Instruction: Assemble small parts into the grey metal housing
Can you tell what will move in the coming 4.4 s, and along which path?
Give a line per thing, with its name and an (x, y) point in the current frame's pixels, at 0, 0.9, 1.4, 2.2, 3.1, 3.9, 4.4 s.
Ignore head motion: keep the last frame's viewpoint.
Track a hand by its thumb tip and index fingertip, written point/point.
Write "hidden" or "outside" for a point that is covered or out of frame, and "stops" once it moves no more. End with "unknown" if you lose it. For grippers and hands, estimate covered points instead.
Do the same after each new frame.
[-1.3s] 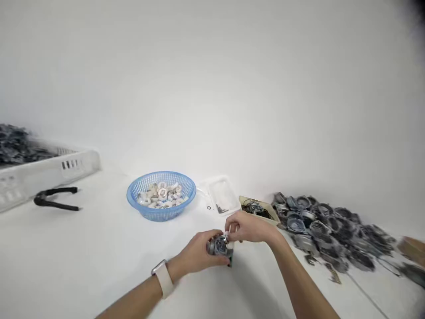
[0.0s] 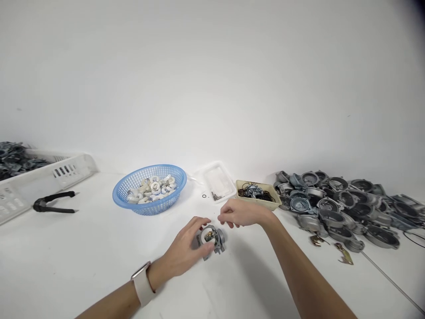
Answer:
left hand: (213, 243)/(214, 225) (211, 246)/(213, 231) (214, 243)/(213, 231) (217, 243)/(215, 232) (219, 246)/(219, 233) (216, 242)/(213, 232) (218, 250)/(215, 229)
right hand: (221, 219)/(226, 228) (210, 193)/(213, 189) (216, 224)/(219, 222) (219, 231)/(221, 230) (221, 233)/(221, 230) (223, 237)/(216, 227) (225, 238)/(217, 231)

